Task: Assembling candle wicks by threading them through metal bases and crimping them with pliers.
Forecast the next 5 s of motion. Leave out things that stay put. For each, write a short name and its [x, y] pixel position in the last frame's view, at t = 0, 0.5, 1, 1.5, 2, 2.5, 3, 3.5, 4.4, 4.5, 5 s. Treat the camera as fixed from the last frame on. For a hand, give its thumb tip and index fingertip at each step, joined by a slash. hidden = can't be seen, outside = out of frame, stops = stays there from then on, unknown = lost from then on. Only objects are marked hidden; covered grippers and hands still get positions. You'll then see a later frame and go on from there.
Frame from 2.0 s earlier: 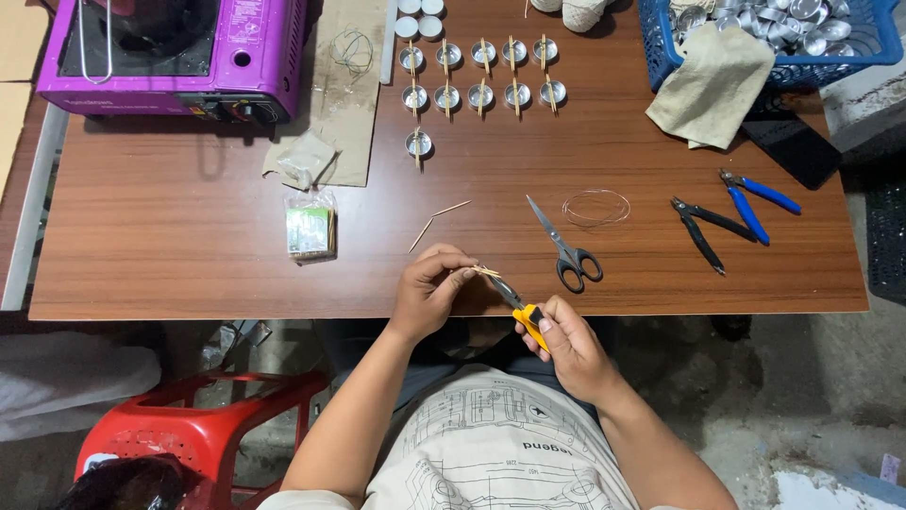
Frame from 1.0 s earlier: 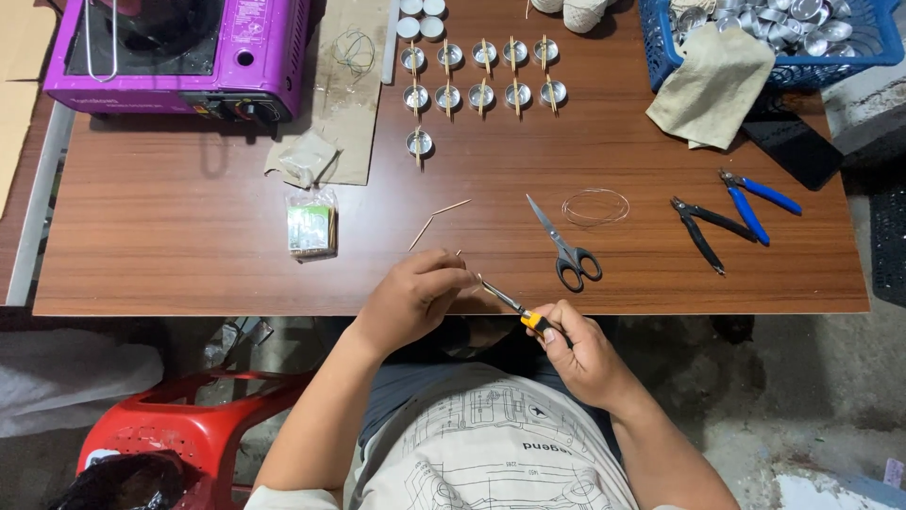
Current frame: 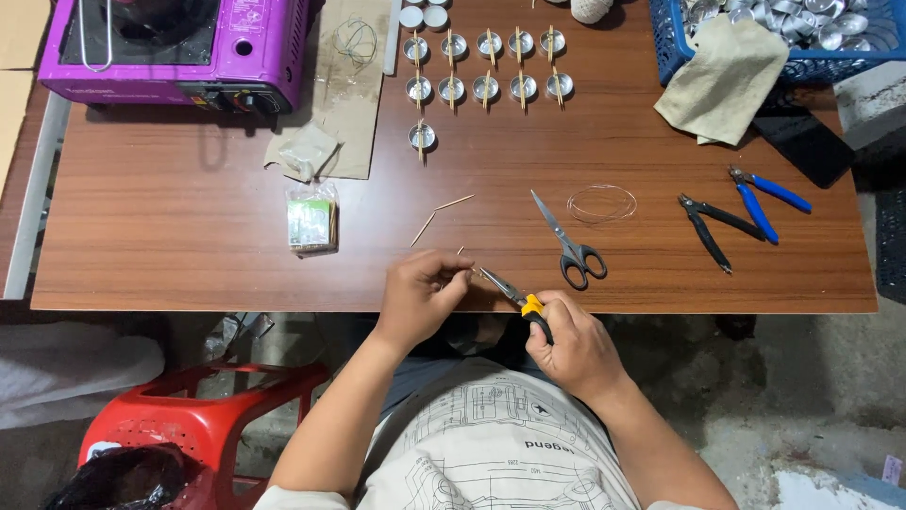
bound toothpick pair with wick: [474, 271] [491, 266] [492, 280] [491, 285] [480, 276] [499, 274] stops
left hand: [466, 273]/[471, 263] [489, 286]/[486, 280] [508, 301]/[501, 294] [478, 272]/[482, 274] [471, 278]/[474, 256] [492, 302]/[506, 298] [506, 299]/[500, 287] [478, 274]/[482, 272] [503, 303]/[516, 301] [505, 300]/[513, 295] [505, 291]/[504, 282]
right hand: [531, 325]/[543, 322] [534, 317]/[548, 318] [537, 331]/[547, 332] [553, 329]/[555, 347] [548, 330]/[553, 342] [551, 324]/[556, 336] [548, 325]/[555, 335] [551, 326]/[547, 345] [548, 320]/[548, 336] [549, 319]/[550, 335] [551, 325]/[549, 342]

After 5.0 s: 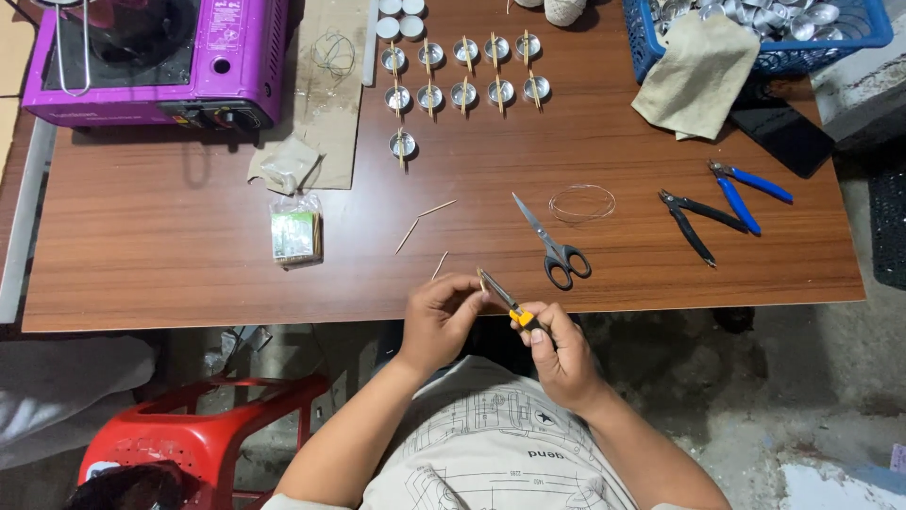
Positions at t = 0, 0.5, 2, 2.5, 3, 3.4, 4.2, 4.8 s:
yellow-handled needle-nose pliers: [521, 316] [518, 319] [517, 311] [626, 250] stops
left hand: [491, 294]/[489, 285] [458, 265]/[456, 246] [480, 296]/[480, 286] [476, 292]/[473, 284] [481, 283]/[481, 273] [487, 283]/[485, 271] [490, 287]/[487, 284] [488, 294]/[490, 288]
right hand: [537, 325]/[537, 343] [537, 328]/[539, 347] [535, 316]/[535, 332] [620, 268]/[634, 274] [575, 267]/[578, 265] [488, 266]/[484, 258] [486, 271]/[480, 271] [490, 274]/[485, 272]

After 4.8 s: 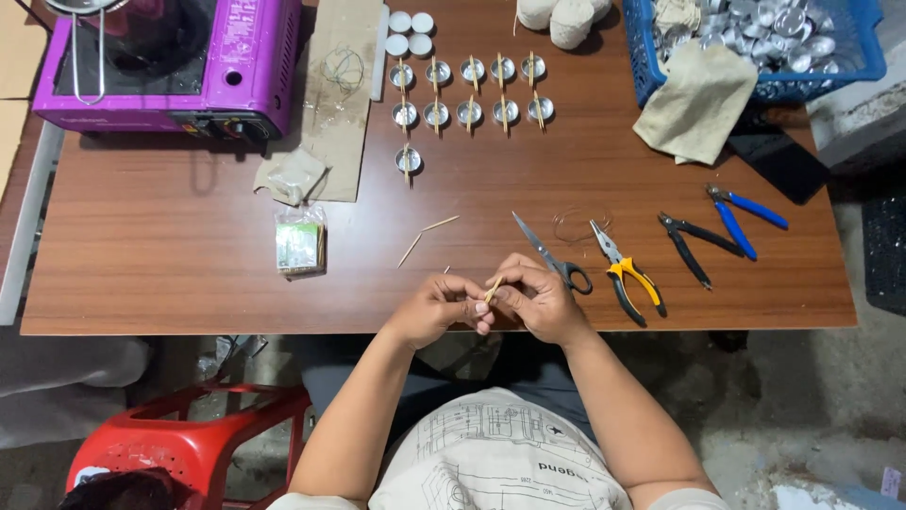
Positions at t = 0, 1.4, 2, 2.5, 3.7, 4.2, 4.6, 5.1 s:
bound toothpick pair with wick: [491, 292] [489, 275] [490, 268] [488, 266] [491, 258] [488, 252] [485, 250] [484, 244]
left hand: [490, 307]/[492, 302] [482, 288]/[489, 297] [481, 281]/[491, 287] [482, 276]/[491, 271] [488, 273]/[491, 268] [486, 270]/[490, 267] [483, 267]/[489, 265] [483, 263]/[487, 259]
right hand: [493, 288]/[488, 286] [494, 266]/[488, 274] [505, 252]/[492, 255] [493, 261]/[495, 265] [667, 132]/[675, 141] outside outside [717, 13]/outside

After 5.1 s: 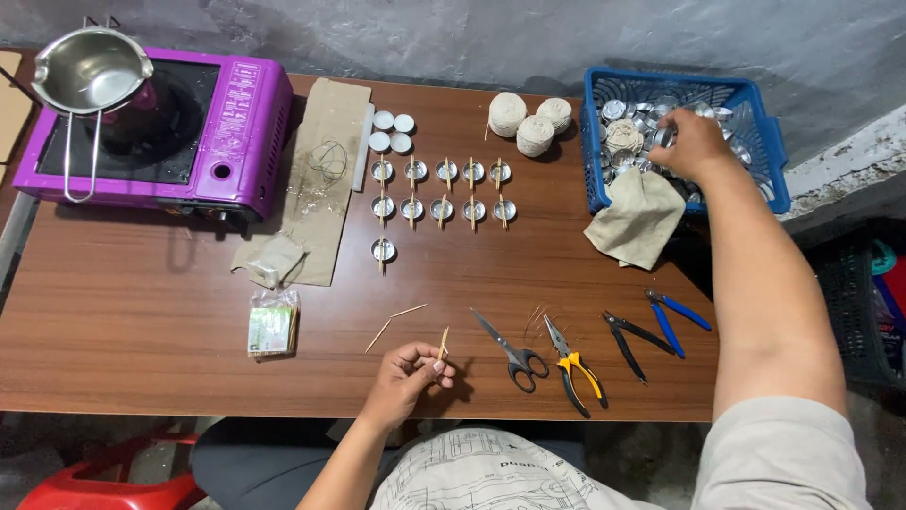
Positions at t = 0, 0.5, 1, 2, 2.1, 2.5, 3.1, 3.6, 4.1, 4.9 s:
bound toothpick pair with wick: [443, 346] [447, 356] [446, 354] [445, 351] [445, 351] [412, 319] [417, 282] [409, 254] stops
aluminium tealight cup: [662, 137] [657, 145] [639, 161] [413, 253] stops
wooden toothpick: [378, 336] [378, 336] [378, 336] [378, 336] [378, 336] [378, 336] [378, 336] [378, 336] [378, 336] [392, 319]
left hand: [441, 365]/[444, 360] [443, 373]/[448, 369] [442, 371]/[446, 368] [443, 370]/[447, 361] [442, 368]/[445, 361] [423, 333]/[425, 327] [405, 336]/[400, 313] [386, 336]/[377, 321] [378, 335]/[371, 322] [391, 327]/[389, 317]
right hand: [649, 154]/[661, 128] [648, 154]/[657, 132] [628, 173]/[638, 146] [417, 270]/[407, 237] [421, 269]/[412, 240] [423, 342]/[422, 328] [425, 301]/[422, 305] [411, 268]/[413, 272] [413, 275]/[417, 278] [414, 328]/[411, 326]

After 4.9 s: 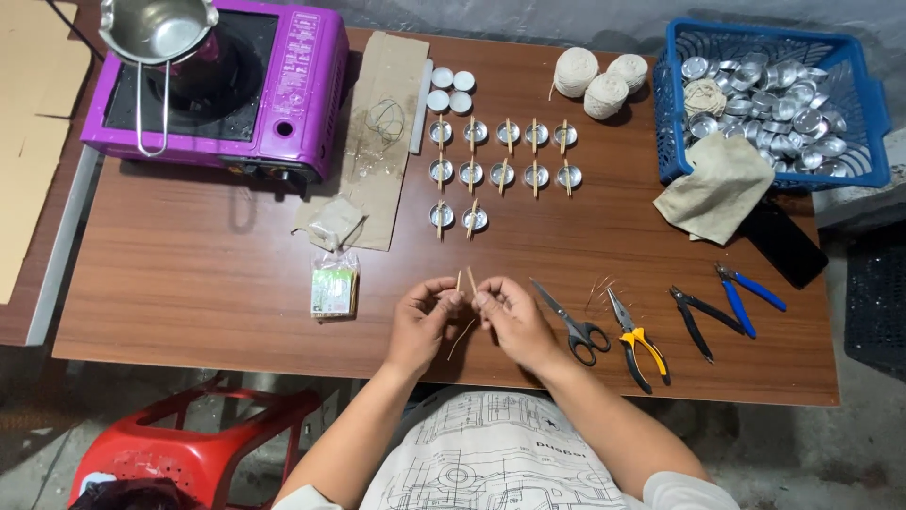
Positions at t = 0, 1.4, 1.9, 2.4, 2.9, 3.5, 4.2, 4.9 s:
wooden toothpick: [459, 285] [494, 299] [491, 305] [488, 310] [485, 311] [487, 313] [489, 321] [504, 327]
wooden toothpick: [471, 282] [497, 300] [493, 306] [494, 311] [489, 312] [489, 316] [491, 322] [505, 329]
short white wick string: [460, 339] [464, 325] [471, 297] [482, 304] [486, 304] [484, 311] [490, 322] [504, 323]
left hand: [458, 293]/[455, 283] [459, 337]/[459, 330] [461, 297]/[467, 298] [472, 301]/[478, 303] [479, 303]/[484, 307] [488, 310]/[492, 314] [483, 321]/[484, 316] [503, 327]/[506, 330]
right hand: [482, 295]/[477, 293] [497, 316]/[505, 299] [493, 321]/[491, 313] [494, 325]/[491, 323] [494, 322]/[487, 320] [496, 321]/[484, 320] [500, 322]/[489, 324] [516, 323]/[514, 331]

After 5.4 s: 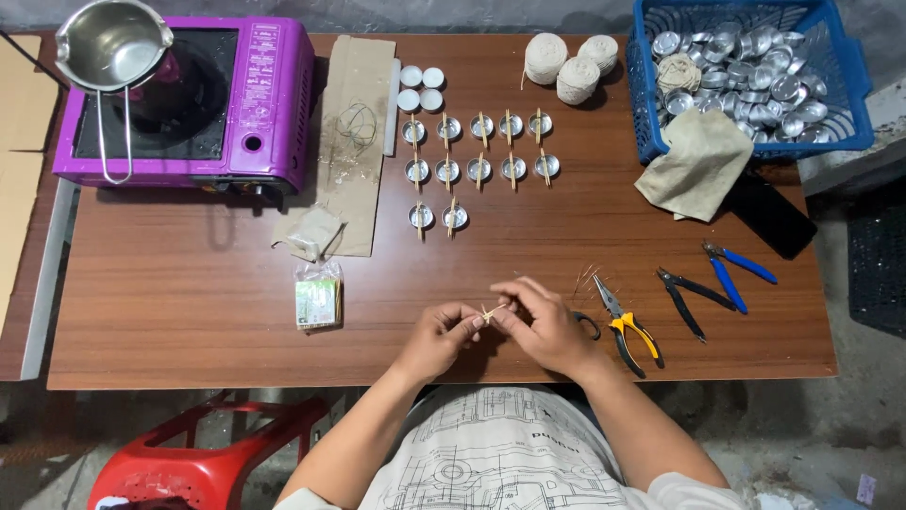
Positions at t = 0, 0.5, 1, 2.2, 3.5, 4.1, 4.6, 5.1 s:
short white wick string: [487, 315] [484, 315] [484, 317] [482, 323] [481, 325] [483, 331] stops
left hand: [480, 317]/[487, 320] [481, 315]/[487, 325] [486, 321]/[489, 331] stops
right hand: [497, 312]/[494, 297] [489, 311]/[482, 313] [483, 314]/[482, 323] [486, 315]/[483, 320] [485, 325]/[486, 325] [486, 332]/[484, 334] [493, 325]/[485, 327] [497, 326]/[484, 327]

